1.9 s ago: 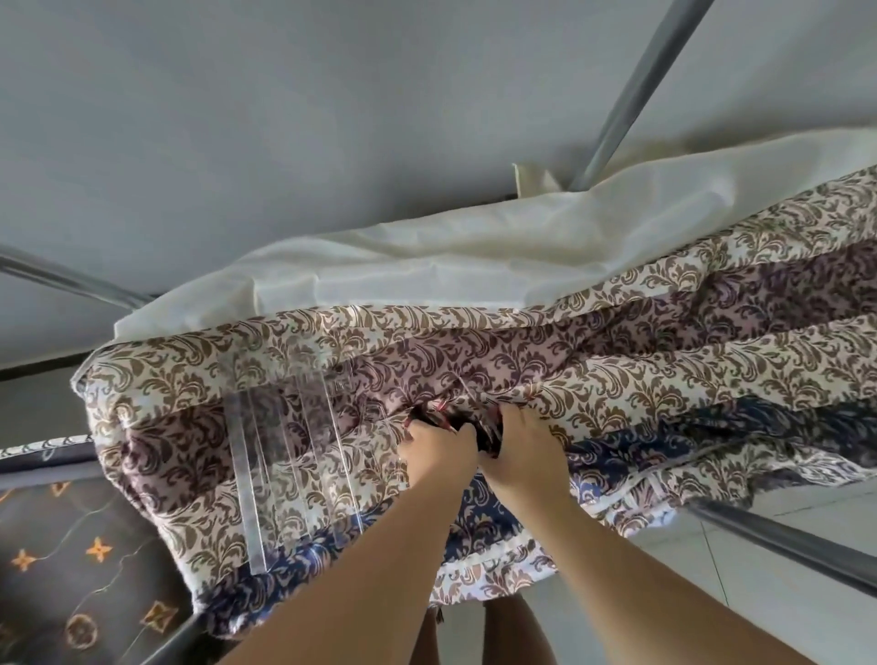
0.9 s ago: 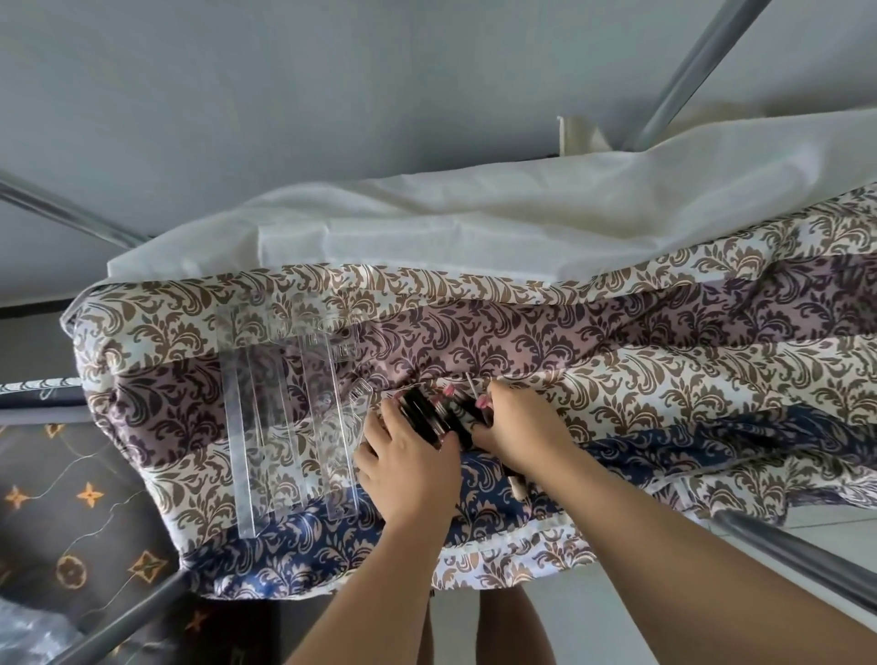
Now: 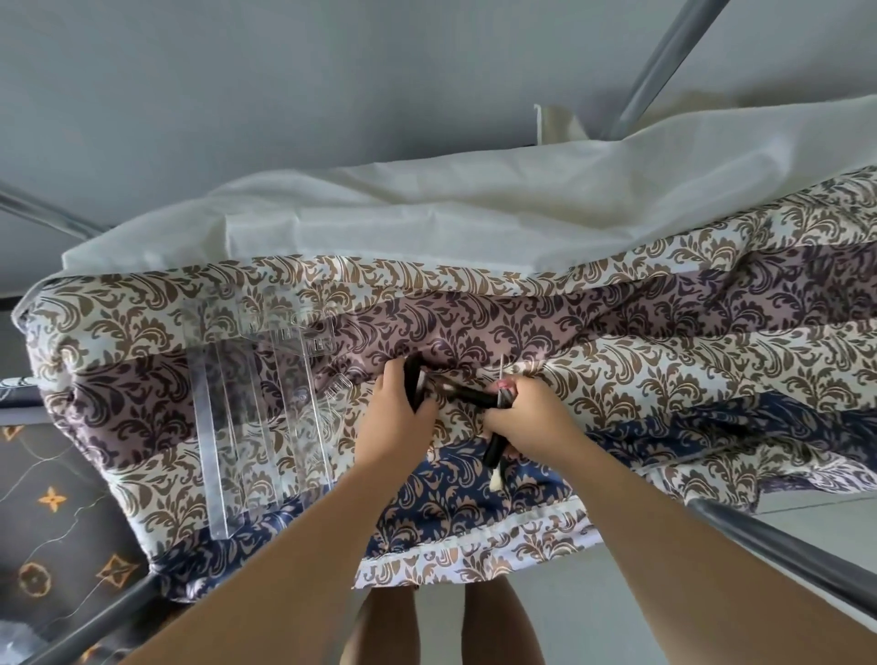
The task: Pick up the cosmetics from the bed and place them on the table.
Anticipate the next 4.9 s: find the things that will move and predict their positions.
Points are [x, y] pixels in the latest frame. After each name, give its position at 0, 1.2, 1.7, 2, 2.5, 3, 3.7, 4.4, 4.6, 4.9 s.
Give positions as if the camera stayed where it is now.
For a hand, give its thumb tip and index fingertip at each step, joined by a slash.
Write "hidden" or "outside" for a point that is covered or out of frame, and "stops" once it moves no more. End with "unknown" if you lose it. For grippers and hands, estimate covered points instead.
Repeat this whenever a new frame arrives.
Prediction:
bunch of black lipsticks: [415, 383] [319, 389] hidden hidden hidden hidden hidden hidden hidden hidden
left hand: [426, 399]/[430, 372] [357, 408]/[342, 388] unknown
right hand: [491, 419]/[488, 408] [444, 395]/[460, 414] unknown

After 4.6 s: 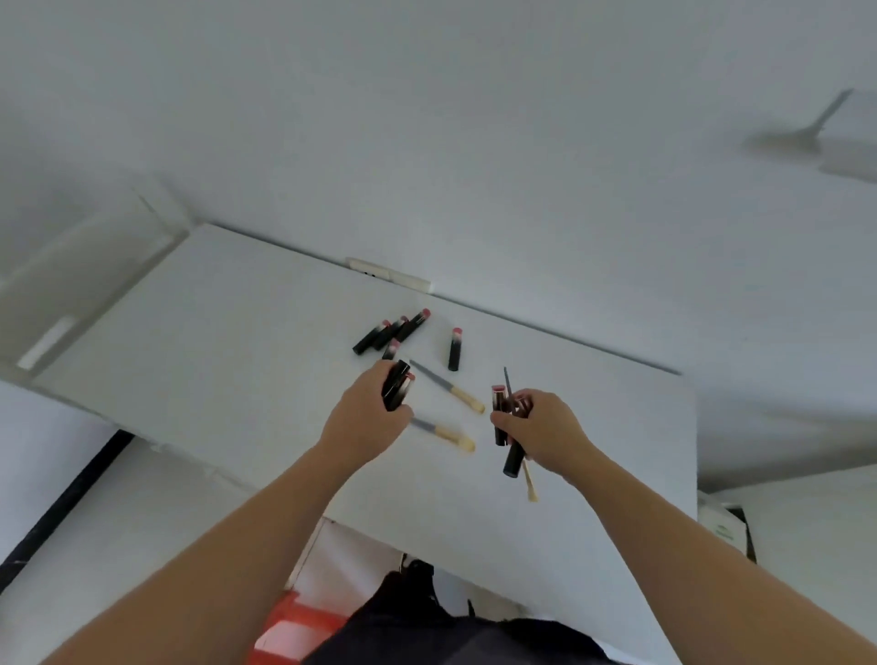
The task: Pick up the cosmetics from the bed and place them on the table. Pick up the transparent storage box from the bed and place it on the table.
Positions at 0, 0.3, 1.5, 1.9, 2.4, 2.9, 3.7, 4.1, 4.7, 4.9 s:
bunch of black lipsticks: [397, 385] [416, 372] [416, 373] [418, 378] [408, 379] [408, 379] hidden hidden hidden hidden
bunch of lipsticks with a makeup brush: [511, 428] [483, 401] [478, 385] [472, 391] [477, 404] [477, 404] [477, 404] hidden hidden hidden
left hand: [403, 407]/[406, 379] [409, 392]/[415, 364] [426, 392]/[418, 355] [427, 392]/[418, 357] [398, 364]/[393, 336] [407, 437]/[427, 442] outside outside unknown
right hand: [495, 415]/[504, 418] [472, 390]/[484, 395] [462, 383]/[486, 369] [457, 391]/[483, 374] [508, 381]/[517, 370] [629, 537]/[631, 516] outside unknown

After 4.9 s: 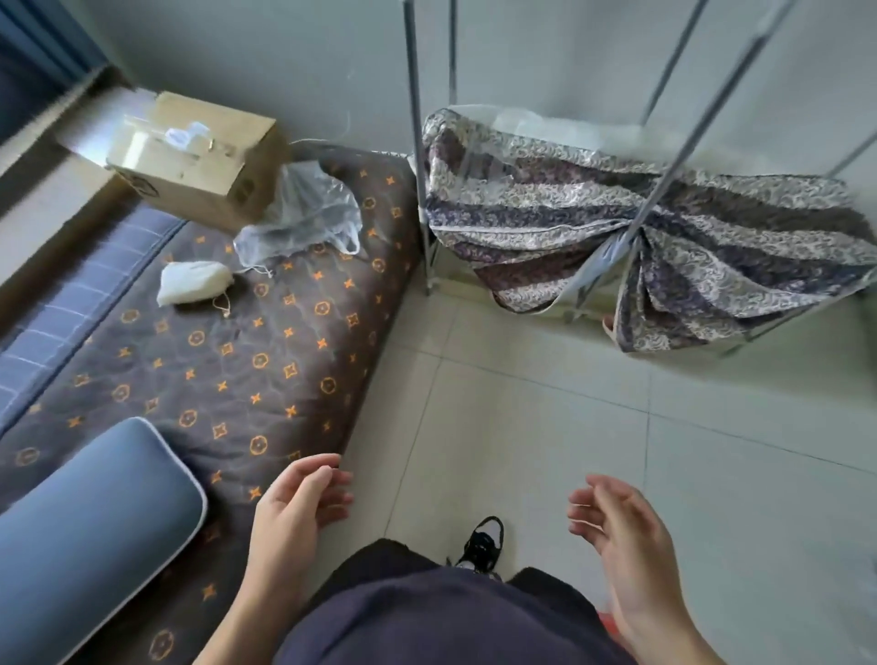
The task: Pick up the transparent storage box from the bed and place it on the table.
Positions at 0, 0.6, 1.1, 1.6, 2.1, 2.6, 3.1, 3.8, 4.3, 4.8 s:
pair of long clear plastic trays: [477, 158] [477, 158] [477, 158] [477, 158] [477, 158] [476, 162] [473, 161] [478, 164] [499, 108] [509, 77]
long clear plastic tray: hidden [495, 176] [495, 176] [495, 176] [495, 176] [502, 175] [505, 152] [504, 167] [550, 120] [582, 80]
small clear plastic side bracket: hidden hidden hidden hidden hidden hidden [497, 163] [498, 177] [539, 128] [567, 87]
small clear plastic side bracket: hidden hidden hidden hidden hidden hidden [499, 164] [500, 178] [543, 125] [574, 83]
left hand: [324, 476]/[342, 466] [403, 290]/[415, 287] [444, 165]/[454, 166] [480, 136]/[480, 137] [475, 172]/[458, 173] [484, 181]/[467, 179] [481, 183]/[466, 178] [491, 175]/[476, 186] [505, 129]/[500, 132] [504, 105]/[503, 106]
right hand: [597, 490]/[584, 488] [611, 334]/[602, 332] [600, 200]/[595, 204] [565, 147]/[561, 151] [499, 168]/[512, 190] [499, 175]/[503, 184] [503, 154]/[502, 160] [497, 166]/[497, 169] [543, 125]/[541, 122] [573, 85]/[575, 73]

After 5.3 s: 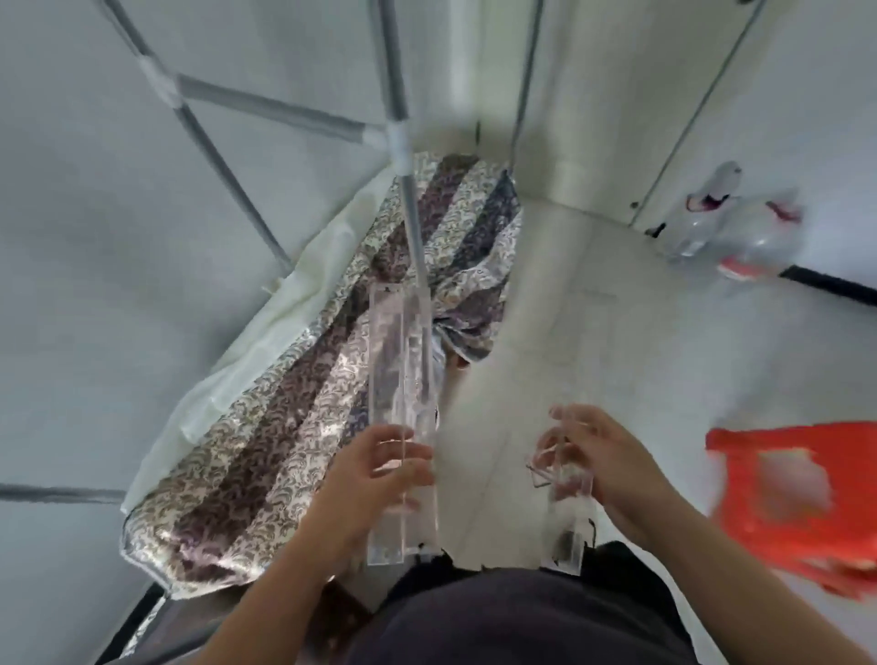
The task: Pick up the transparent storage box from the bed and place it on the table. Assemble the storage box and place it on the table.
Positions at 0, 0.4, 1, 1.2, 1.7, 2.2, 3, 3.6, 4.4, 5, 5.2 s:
pair of long clear plastic trays: [401, 422] [654, 452] outside outside outside outside outside outside outside outside outside
long clear plastic tray: [575, 446] outside outside outside outside outside outside outside outside outside outside
small clear plastic side bracket: [559, 463] [859, 554] outside outside outside outside outside outside outside outside outside
small clear plastic side bracket: [566, 455] outside outside outside outside hidden outside outside outside outside outside
left hand: [423, 467]/[411, 435] [671, 488]/[654, 459] outside outside outside outside outside outside outside outside outside
right hand: [558, 421]/[548, 417] outside/[867, 526] outside outside outside outside outside outside outside outside outside

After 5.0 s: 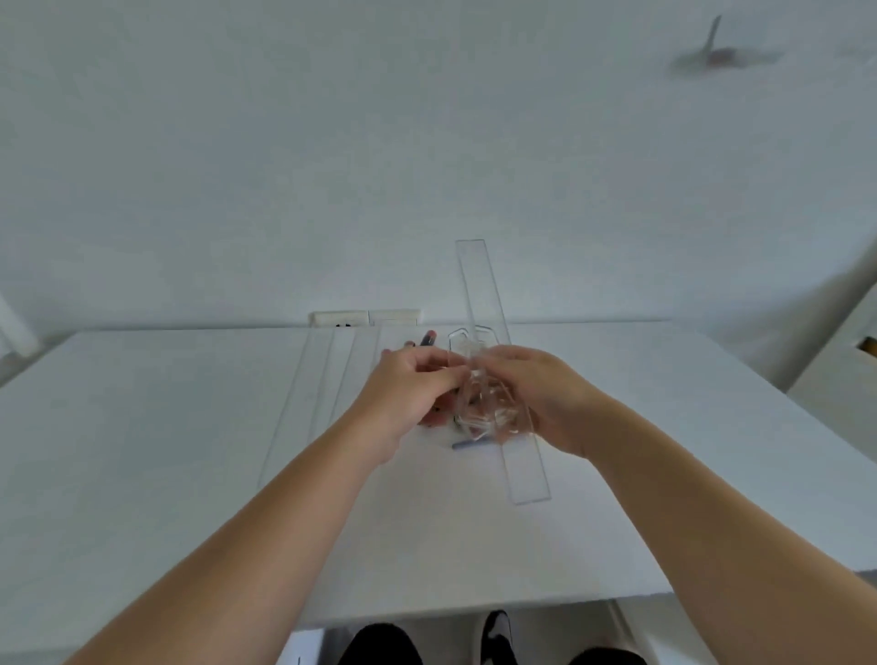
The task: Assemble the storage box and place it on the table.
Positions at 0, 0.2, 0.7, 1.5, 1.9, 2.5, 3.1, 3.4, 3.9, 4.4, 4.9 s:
long clear plastic tray: [503, 370] [508, 359] [521, 374] [531, 345] [529, 344] [525, 357] [525, 358] [523, 358] stops
small clear plastic side bracket: [478, 402] [455, 381] [427, 375] [408, 339] [416, 330] [405, 340] [406, 340] [397, 340] [408, 327] [401, 335] [383, 358]
small clear plastic side bracket: [481, 377] [484, 361] [500, 365] [505, 393] stops
left hand: [469, 371]/[469, 368] [445, 356]/[448, 359] [423, 351]/[440, 348] [400, 309]/[418, 323] [396, 289]/[434, 304] [406, 360]/[428, 311] [420, 317]/[424, 289] [412, 323]/[424, 291] [419, 296]/[421, 296] [414, 329]/[415, 305] [411, 310]/[416, 322]
right hand: [473, 361]/[464, 374] [484, 351]/[477, 367] [503, 347]/[497, 354] [519, 321]/[502, 318] [524, 316]/[499, 317] [498, 365]/[499, 342] [512, 374]/[499, 338] [513, 376]/[499, 334] [518, 376]/[500, 331] [518, 381]/[499, 337] [512, 378]/[492, 329]

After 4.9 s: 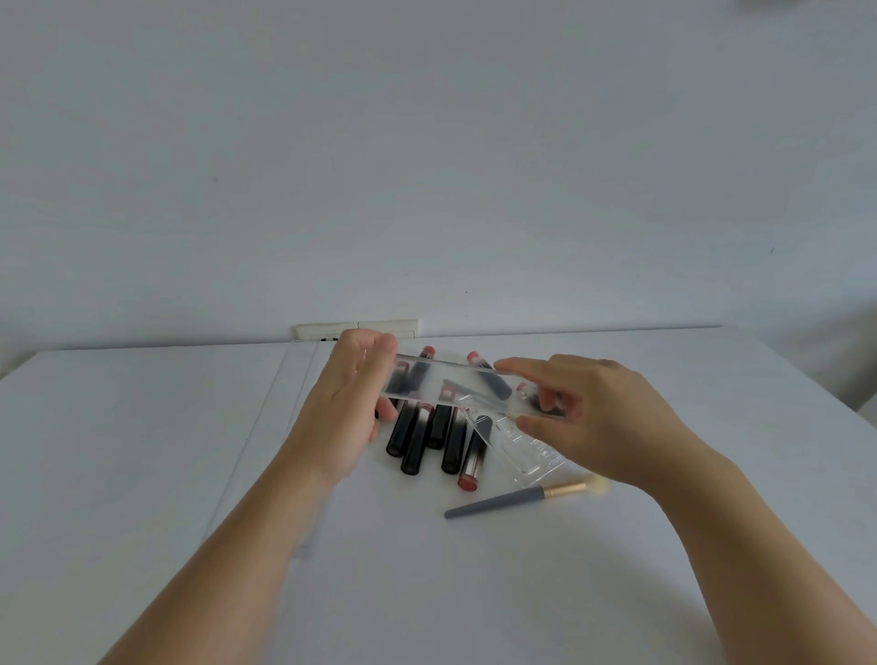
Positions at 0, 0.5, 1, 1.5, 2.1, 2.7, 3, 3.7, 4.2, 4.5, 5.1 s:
long clear plastic tray: [528, 398] [457, 305] [458, 292] [463, 296] [460, 293] [469, 301] [476, 308] [481, 314] [507, 337] [508, 340] [498, 349]
small clear plastic side bracket: [358, 395] [340, 419] [350, 418] [355, 419] [352, 420] [353, 424] [356, 427] [355, 428] [362, 432] [363, 432] [357, 429]
small clear plastic side bracket: [514, 443] [514, 443] [501, 429] [544, 396] [604, 350] [619, 351] [630, 357] [617, 344] [632, 349] [648, 351] [648, 358]
left hand: [386, 339]/[399, 350] [314, 325]/[345, 352] [314, 326]/[351, 355] [319, 328]/[355, 355] [318, 329]/[354, 357] [329, 328]/[362, 362] [331, 330]/[364, 363] [329, 328]/[365, 362] [350, 331]/[381, 364] [350, 332]/[382, 365] [348, 330]/[372, 351]
right hand: [521, 417]/[494, 358] [490, 390]/[509, 343] [479, 438]/[495, 411] [496, 403]/[487, 400] [613, 373]/[637, 371] [619, 355]/[607, 338] [635, 365]/[617, 333] [609, 368]/[633, 323] [628, 399]/[615, 350] [623, 382]/[619, 312] [673, 319]/[615, 365]

